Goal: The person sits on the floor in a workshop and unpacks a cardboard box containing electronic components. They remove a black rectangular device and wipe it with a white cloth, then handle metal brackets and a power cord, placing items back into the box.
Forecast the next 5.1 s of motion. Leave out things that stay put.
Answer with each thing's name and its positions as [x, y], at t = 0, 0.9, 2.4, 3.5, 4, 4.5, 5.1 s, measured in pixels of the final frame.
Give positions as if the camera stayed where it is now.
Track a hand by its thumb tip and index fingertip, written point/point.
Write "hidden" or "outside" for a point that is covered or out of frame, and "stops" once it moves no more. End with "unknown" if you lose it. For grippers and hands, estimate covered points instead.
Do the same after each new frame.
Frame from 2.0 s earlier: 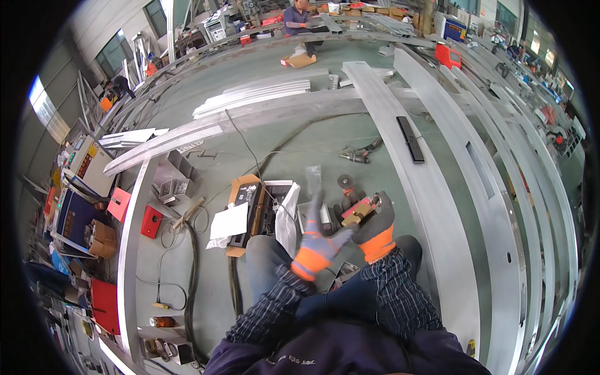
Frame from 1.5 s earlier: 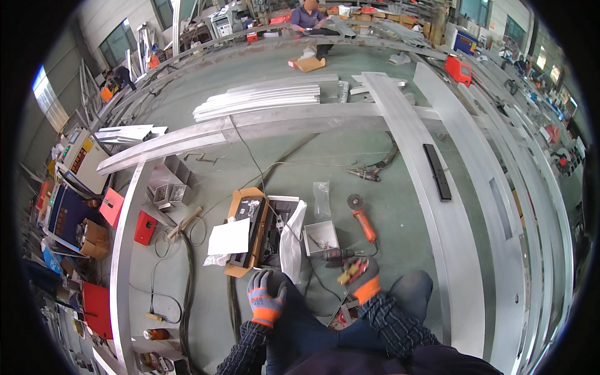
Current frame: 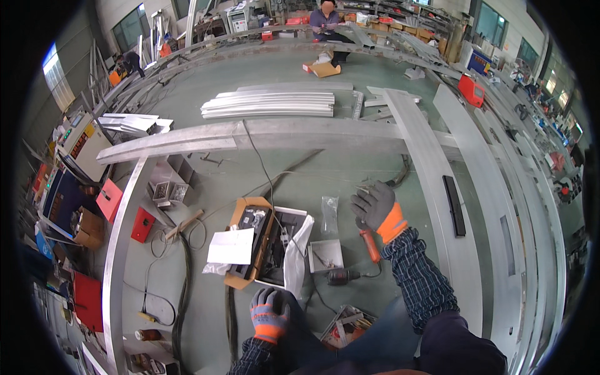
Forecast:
black cordless drill: [342, 276] [342, 276] [402, 265] [408, 270] stops
left hand: [288, 306]/[277, 293] [278, 291]/[270, 275] [307, 296]/[303, 285] [302, 283]/[298, 275] [306, 283]/[302, 278] [305, 281]/[303, 277] [367, 268]/[367, 257]
right hand: [379, 182]/[365, 187] [346, 298]/[344, 285] [402, 270]/[416, 268] [520, 298]/[525, 294] [525, 298]/[530, 295] [524, 300]/[527, 296] [523, 301]/[525, 299]

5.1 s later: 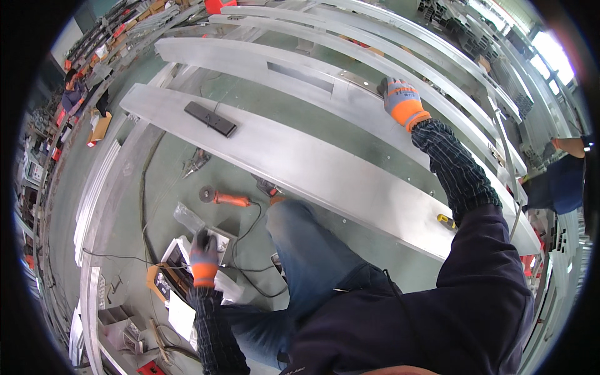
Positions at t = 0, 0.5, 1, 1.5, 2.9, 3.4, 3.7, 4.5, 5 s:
silver metal lock plate with black cable: [359, 82] [377, 95] [395, 108] [398, 105] outside hidden hidden [244, 337] [236, 235]
left hand: [214, 237]/[207, 230] [376, 108]/[373, 94] [375, 97]/[376, 94] [376, 93]/[378, 90] [406, 22]/[389, 1] unknown
right hand: [386, 91]/[388, 87] [382, 99]/[383, 89] [412, 125]/[418, 110] [409, 126]/[416, 113] unknown

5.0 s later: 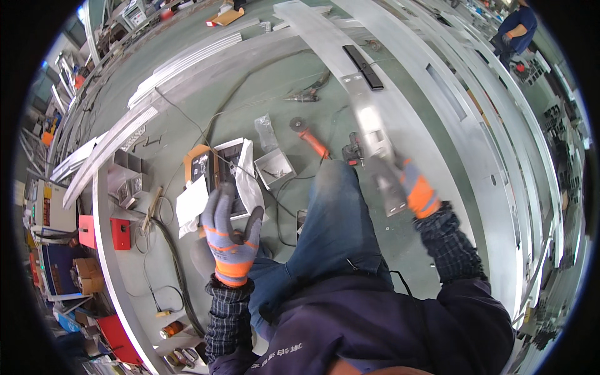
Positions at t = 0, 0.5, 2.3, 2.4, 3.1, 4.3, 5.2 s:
silver metal lock plate with black cable: [377, 145] [414, 133] [378, 138] stops
blue-faced lock body with wires: hidden hidden [229, 188] [229, 188] [256, 177] [215, 191] [198, 198]
left hand: [259, 216]/[230, 193] [282, 243]/[268, 221] [258, 239]/[257, 230] [259, 240]/[259, 232] [256, 231]/[253, 220] [224, 196]/[212, 184] [204, 191]/[200, 189]
right hand: [372, 171]/[371, 157] [428, 152]/[442, 136] [238, 207]/[239, 190] [235, 204]/[238, 186] [255, 184]/[259, 182] [248, 163]/[240, 148] [225, 203]/[226, 203]

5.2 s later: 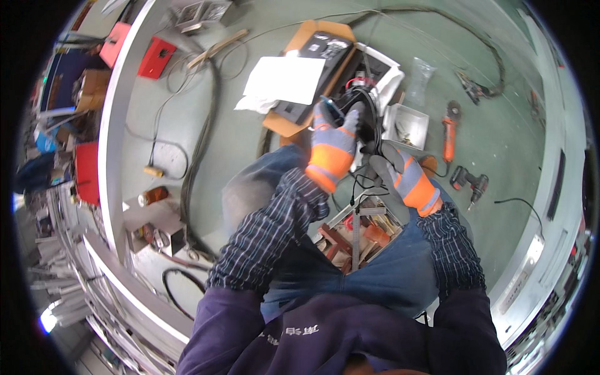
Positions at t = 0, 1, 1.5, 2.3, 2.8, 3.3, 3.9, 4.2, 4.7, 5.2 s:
blue-faced lock body with wires: [339, 112] [371, 142] [369, 148] [348, 131] [370, 163] [457, 142] [446, 136] [451, 143] [451, 147] [443, 141]
white paper sheet: [286, 80] [286, 80] [286, 80] [286, 80] [286, 80] [286, 80] [286, 80] [286, 80] [283, 76] [223, 67]
white foam wrapping sleeve: [387, 90] [387, 90] [387, 90] [387, 90] [387, 90] [387, 90] [384, 118] [376, 113] stops
left hand: [356, 112]/[346, 100] [379, 160]/[364, 131] [360, 158]/[361, 132] [344, 130]/[345, 125] [360, 165]/[363, 156] [365, 148]/[361, 146] [391, 161]/[391, 141] [362, 115]/[356, 99] [288, 100]/[286, 94] [225, 94]/[220, 83]
right hand: [377, 160]/[373, 156] [393, 158]/[400, 148] [403, 145]/[390, 132] [362, 147]/[377, 114] [360, 184]/[377, 154] [461, 144]/[451, 134] [452, 139]/[448, 131] [458, 147]/[455, 136] [457, 149]/[460, 137] [448, 140]/[451, 133]

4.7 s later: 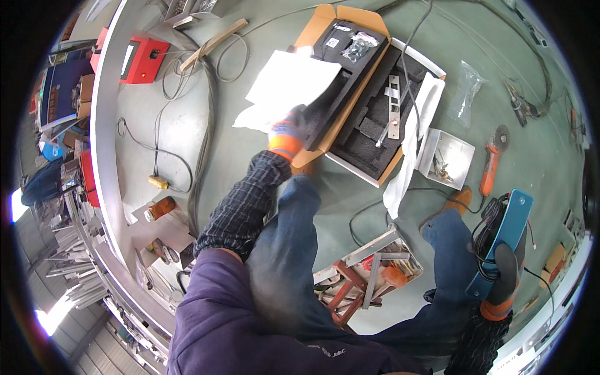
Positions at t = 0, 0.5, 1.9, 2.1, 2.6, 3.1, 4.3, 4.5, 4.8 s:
blue-faced lock body with wires: [501, 244] [497, 240] [474, 224] [473, 222] [471, 222] [455, 221] [391, 215] [364, 167] [367, 152]
white paper sheet: [293, 82] [217, 73] [230, 81] stops
white foam wrapping sleeve: [257, 118] [257, 118] [292, 109] [277, 117] [236, 99] [241, 89] [254, 134] [250, 144] [241, 139]
long black lock panel with cable: hidden hidden [297, 80] [280, 94] [265, 78] [265, 78] [246, 84] [222, 96] [205, 90]
left hand: [300, 115]/[298, 106] [218, 113]/[210, 99] [286, 138]/[279, 129] [270, 145]/[266, 137] [224, 132]/[220, 128] [258, 101]/[239, 88] [242, 101]/[246, 105] [220, 117]/[230, 119] [206, 132]/[207, 120]
right hand: [507, 249]/[513, 214] [502, 243]/[505, 208] [478, 227]/[490, 191] [476, 226]/[491, 190] [473, 224]/[489, 183] [455, 223]/[472, 188] [383, 217]/[400, 189] [365, 182]/[383, 156] [347, 178]/[366, 163]

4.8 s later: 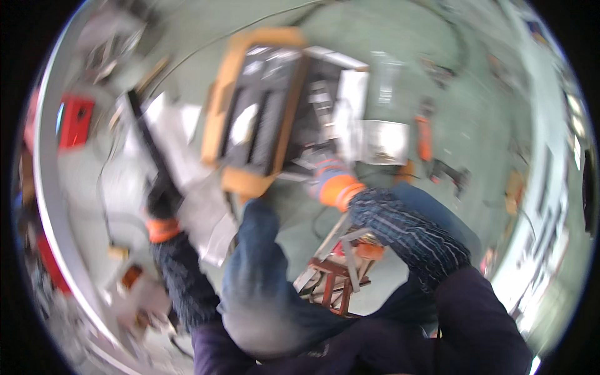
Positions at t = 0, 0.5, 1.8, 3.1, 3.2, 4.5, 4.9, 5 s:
white foam wrapping sleeve: [194, 183] [421, 262] [440, 337] [411, 316] [417, 316] [392, 334] [419, 320] [428, 319]
long black lock panel with cable: [150, 142] [465, 290] [424, 339] [463, 346] [452, 346] hidden hidden hidden
left hand: [159, 186]/[157, 174] [367, 300]/[429, 283] [413, 356]/[409, 344] [394, 326]/[393, 320] [397, 328]/[397, 323] outside [415, 340]/[420, 333] [423, 330]/[436, 326]
right hand: [304, 187]/[315, 167] [466, 303]/[462, 275] [406, 337]/[428, 327] [466, 352]/[478, 337] [452, 348]/[463, 338] [386, 299]/[391, 277] [408, 324]/[427, 299] [415, 327]/[437, 301]

